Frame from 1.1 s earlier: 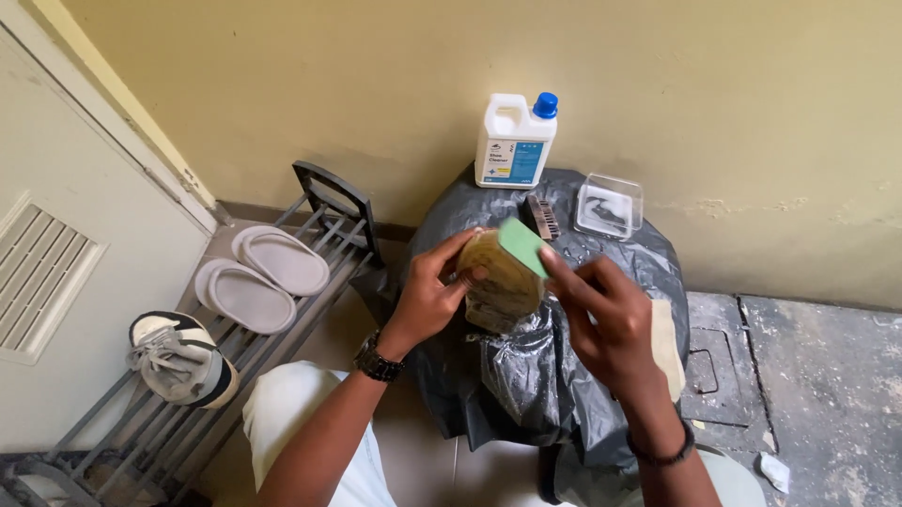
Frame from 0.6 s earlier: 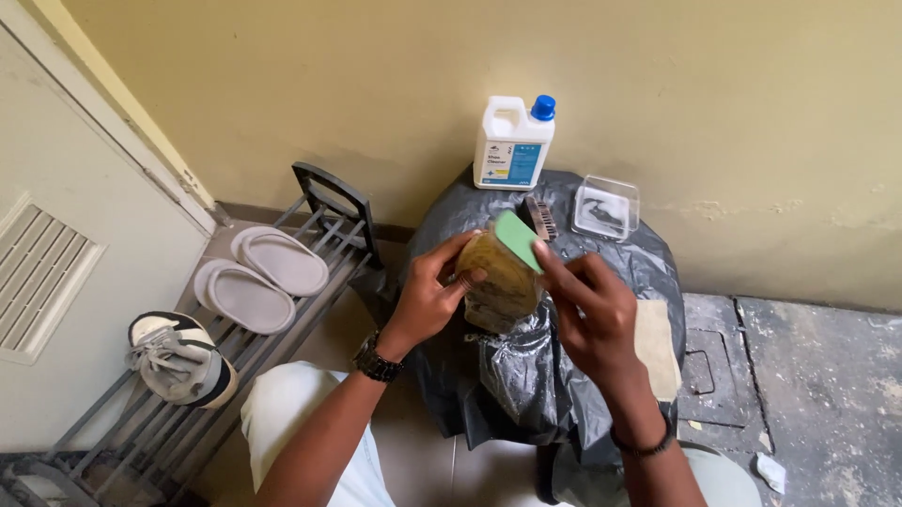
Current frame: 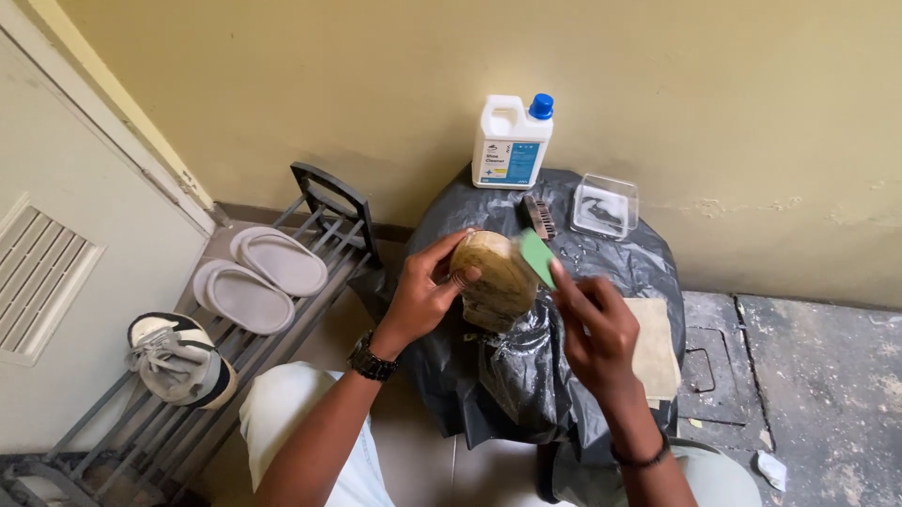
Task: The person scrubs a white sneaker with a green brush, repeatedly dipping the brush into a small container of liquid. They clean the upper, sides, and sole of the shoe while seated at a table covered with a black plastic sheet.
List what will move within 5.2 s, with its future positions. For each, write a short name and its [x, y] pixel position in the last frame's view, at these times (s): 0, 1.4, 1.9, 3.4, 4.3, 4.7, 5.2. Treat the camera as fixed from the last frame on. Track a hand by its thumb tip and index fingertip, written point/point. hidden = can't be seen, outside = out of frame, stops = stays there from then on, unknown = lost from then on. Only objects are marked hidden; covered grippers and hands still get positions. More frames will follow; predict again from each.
white sneaker with tan sole: [496, 282] [496, 278] [492, 277] [495, 281] [510, 291] [519, 298] [516, 297]
green scrubbing brush: [543, 263] [549, 287] [549, 296] [549, 310] [526, 255] [525, 260] [537, 268]
left hand: [480, 266]/[475, 227] [478, 263]/[473, 224] [474, 263]/[467, 223] [480, 265]/[474, 223] [501, 294]/[492, 244] [511, 300]/[510, 257] [503, 299]/[505, 251]
right hand: [561, 291]/[555, 267] [561, 318]/[559, 290] [556, 329]/[557, 303] [553, 336]/[554, 311] [581, 262]/[535, 251] [581, 261]/[528, 255] [629, 266]/[543, 255]

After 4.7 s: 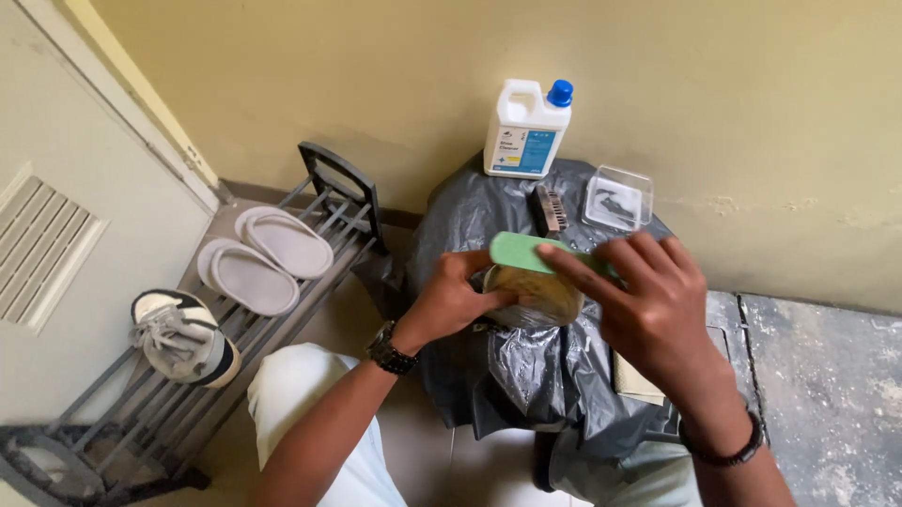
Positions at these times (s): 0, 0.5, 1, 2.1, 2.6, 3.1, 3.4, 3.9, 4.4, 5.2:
white sneaker with tan sole: [533, 293] [529, 292] [538, 299] [506, 270] [501, 270] [500, 272] [502, 273] [503, 277] [504, 280] [519, 278]
green scrubbing brush: [543, 255] [555, 264] [558, 267] [556, 294] [548, 278] [545, 274] [553, 275] [559, 284] [558, 312] [619, 201]
left hand: [524, 295]/[525, 251] [516, 294]/[519, 245] [526, 304]/[534, 263] [490, 264]/[480, 222] [478, 259]/[468, 219] [479, 266]/[471, 225] [484, 267]/[474, 225] [485, 275]/[477, 232] [480, 279]/[482, 238] [506, 292]/[501, 238]
right hand: [601, 259]/[546, 250] [650, 266]/[563, 251] [649, 267]/[565, 256] [582, 322]/[566, 299] [569, 308]/[559, 283] [564, 305]/[555, 279] [569, 303]/[562, 278] [576, 314]/[568, 286] [578, 348]/[570, 316] [630, 217]/[626, 214]

